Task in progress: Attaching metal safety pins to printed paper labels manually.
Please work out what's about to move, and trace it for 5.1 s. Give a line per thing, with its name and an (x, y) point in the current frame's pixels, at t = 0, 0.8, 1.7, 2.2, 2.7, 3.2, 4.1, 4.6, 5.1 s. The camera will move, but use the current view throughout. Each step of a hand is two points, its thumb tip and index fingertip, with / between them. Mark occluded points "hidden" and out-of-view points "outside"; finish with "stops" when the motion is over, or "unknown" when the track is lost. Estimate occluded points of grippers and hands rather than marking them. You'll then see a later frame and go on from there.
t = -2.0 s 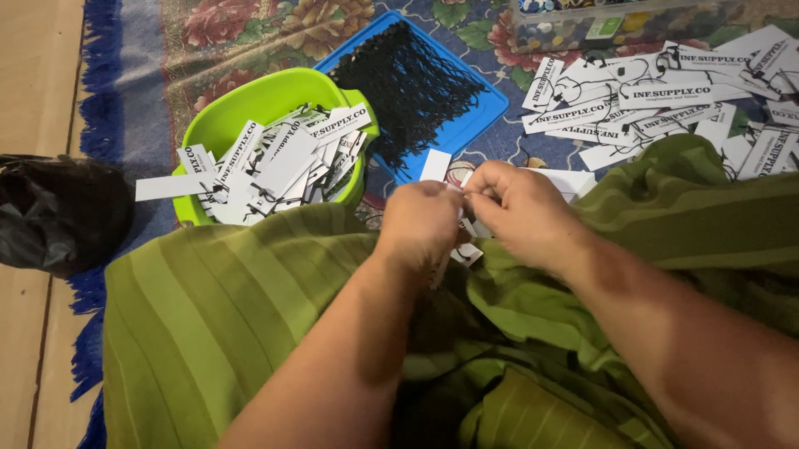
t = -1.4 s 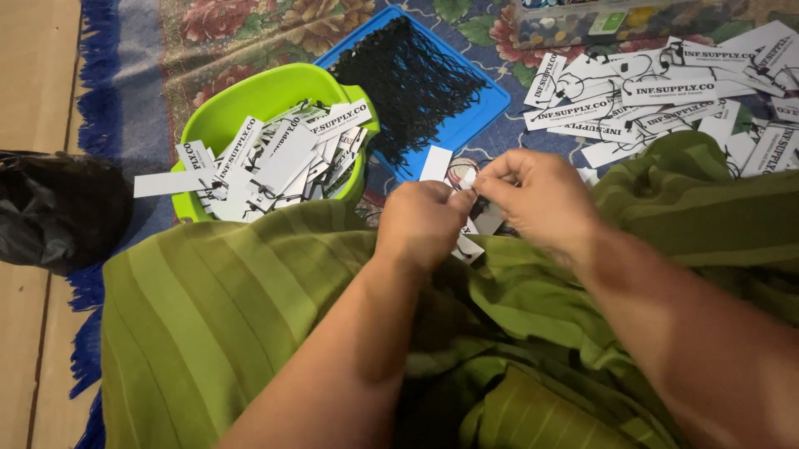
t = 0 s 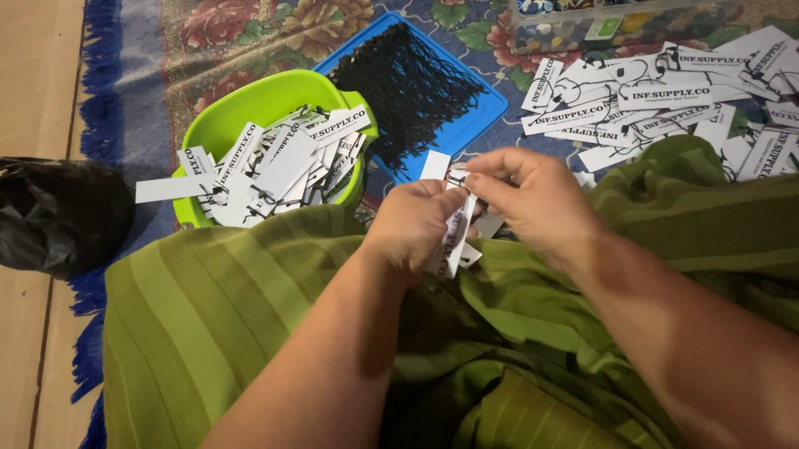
white printed paper label with black string: (456, 224) (369, 139) (295, 164) stops
white printed paper label with black string: (559, 180) (559, 180) (545, 175) (511, 180) (469, 185) (465, 192) (398, 181) (476, 202) (463, 221)
left hand: (470, 192)/(469, 207) (380, 139)/(376, 151) (441, 179)/(432, 185) (463, 194)/(446, 193) (476, 200)/(478, 201) (468, 184)/(479, 202) (391, 154)/(405, 155) (477, 175)/(478, 181) (462, 170)/(476, 180)
right hand: (472, 185)/(469, 168) (489, 210)/(489, 200) (501, 222)/(502, 203) (512, 185)/(500, 180) (486, 188)/(469, 164) (481, 178)/(473, 166) (484, 175)/(485, 164) (499, 157)/(497, 143) (478, 175)/(469, 168)

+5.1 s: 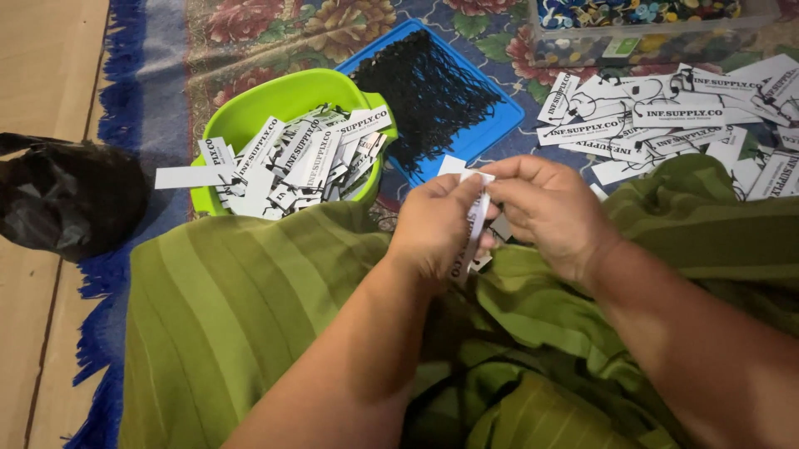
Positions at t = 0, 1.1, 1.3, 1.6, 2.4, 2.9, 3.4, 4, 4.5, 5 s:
white printed paper label with black string: (472, 224) (479, 212) (481, 212) (477, 205) (476, 193) (472, 221) (484, 220) (486, 220) (492, 202) (488, 195)
left hand: (473, 176)/(485, 187) (500, 184)/(489, 191) (492, 188)/(496, 187) (470, 183)/(475, 184) (491, 196)/(473, 176) (472, 175)/(477, 183) (502, 188)/(476, 177) (476, 174)/(494, 190) (503, 179)/(489, 195) (478, 205)/(478, 202)
right hand: (489, 181)/(480, 174) (488, 184)/(493, 192) (493, 178)/(500, 186) (492, 190)/(497, 199) (492, 185)/(491, 184) (495, 190)/(495, 186) (501, 188)/(506, 186) (501, 180)/(505, 180) (500, 190)/(499, 182) (496, 200)/(497, 202)

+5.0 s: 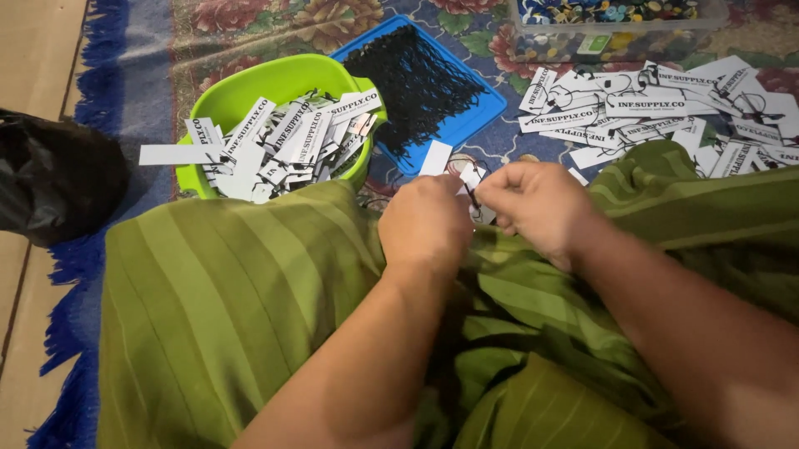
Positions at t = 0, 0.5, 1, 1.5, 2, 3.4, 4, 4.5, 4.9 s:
white printed paper label with black string: (472, 193) (478, 221) (487, 213) (478, 214) (455, 227) (296, 141) stops
white printed paper label with black string: hidden hidden hidden hidden hidden (469, 196) (470, 197) (465, 169) (483, 166)
white printed paper label with black string: (434, 160) (434, 160) (434, 160) (434, 160) (434, 160) (434, 160) (455, 159) (402, 149) (402, 149)
left hand: (463, 201)/(463, 198) (496, 240)/(478, 218) (494, 202)/(485, 207) (482, 196)/(471, 209) (467, 181)/(463, 197) (438, 188)/(427, 190) (469, 206)/(452, 193) (475, 181)/(467, 164) (473, 179)/(473, 156)
right hand: (480, 196)/(481, 199) (486, 215)/(485, 209) (493, 172)/(504, 184) (486, 171)/(498, 189) (485, 178)/(486, 191) (485, 214)/(485, 179) (481, 195)/(477, 180) (499, 149)/(501, 133) (513, 151)/(506, 131)

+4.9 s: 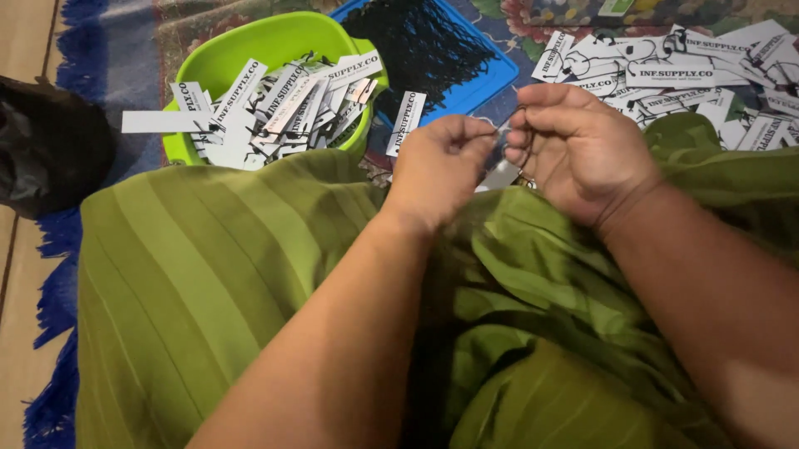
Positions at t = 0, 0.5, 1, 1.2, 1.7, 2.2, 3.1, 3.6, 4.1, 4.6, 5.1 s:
white printed paper label with black string: (497, 135) (490, 144) (477, 147) (476, 133) (493, 123) (488, 156) (482, 172) (474, 168) (479, 167) (492, 153) (485, 153)
left hand: (487, 149)/(487, 124) (480, 129)/(484, 132) (475, 128)/(477, 102) (465, 133)/(470, 118) (495, 137)/(489, 106) (500, 116)/(498, 111) (497, 125)/(488, 127) (497, 123)/(493, 123) (495, 142)/(480, 145) (508, 147)/(486, 135) (482, 153)/(484, 139)
right hand: (533, 117)/(526, 95) (538, 114)/(532, 90) (524, 110)/(520, 109) (507, 125)/(506, 129) (507, 111)/(508, 131) (516, 114)/(513, 121) (506, 134)/(514, 134) (507, 136)/(507, 137) (506, 146)/(507, 143) (510, 148)/(510, 148) (496, 157)/(492, 164)

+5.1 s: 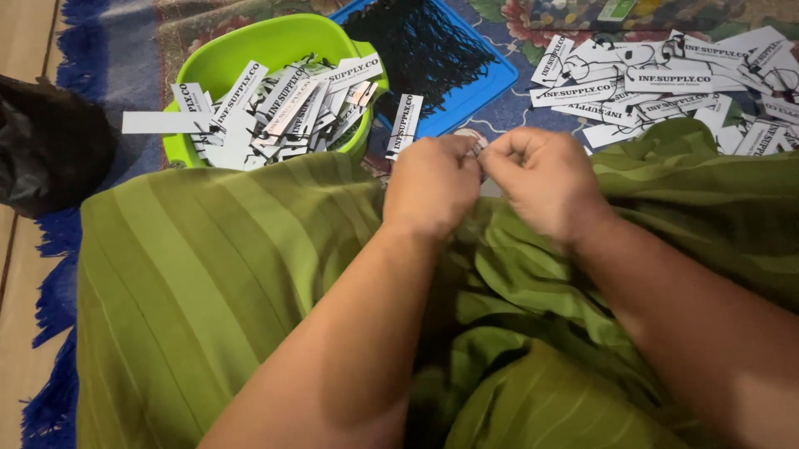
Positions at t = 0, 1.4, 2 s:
white printed paper label with black string: (479, 160) (263, 79) (312, 88)
left hand: (476, 161)/(478, 147) (266, 101)/(245, 119) (435, 174)/(400, 168)
right hand: (490, 165)/(486, 171) (476, 187)/(470, 183) (474, 197)/(469, 194)

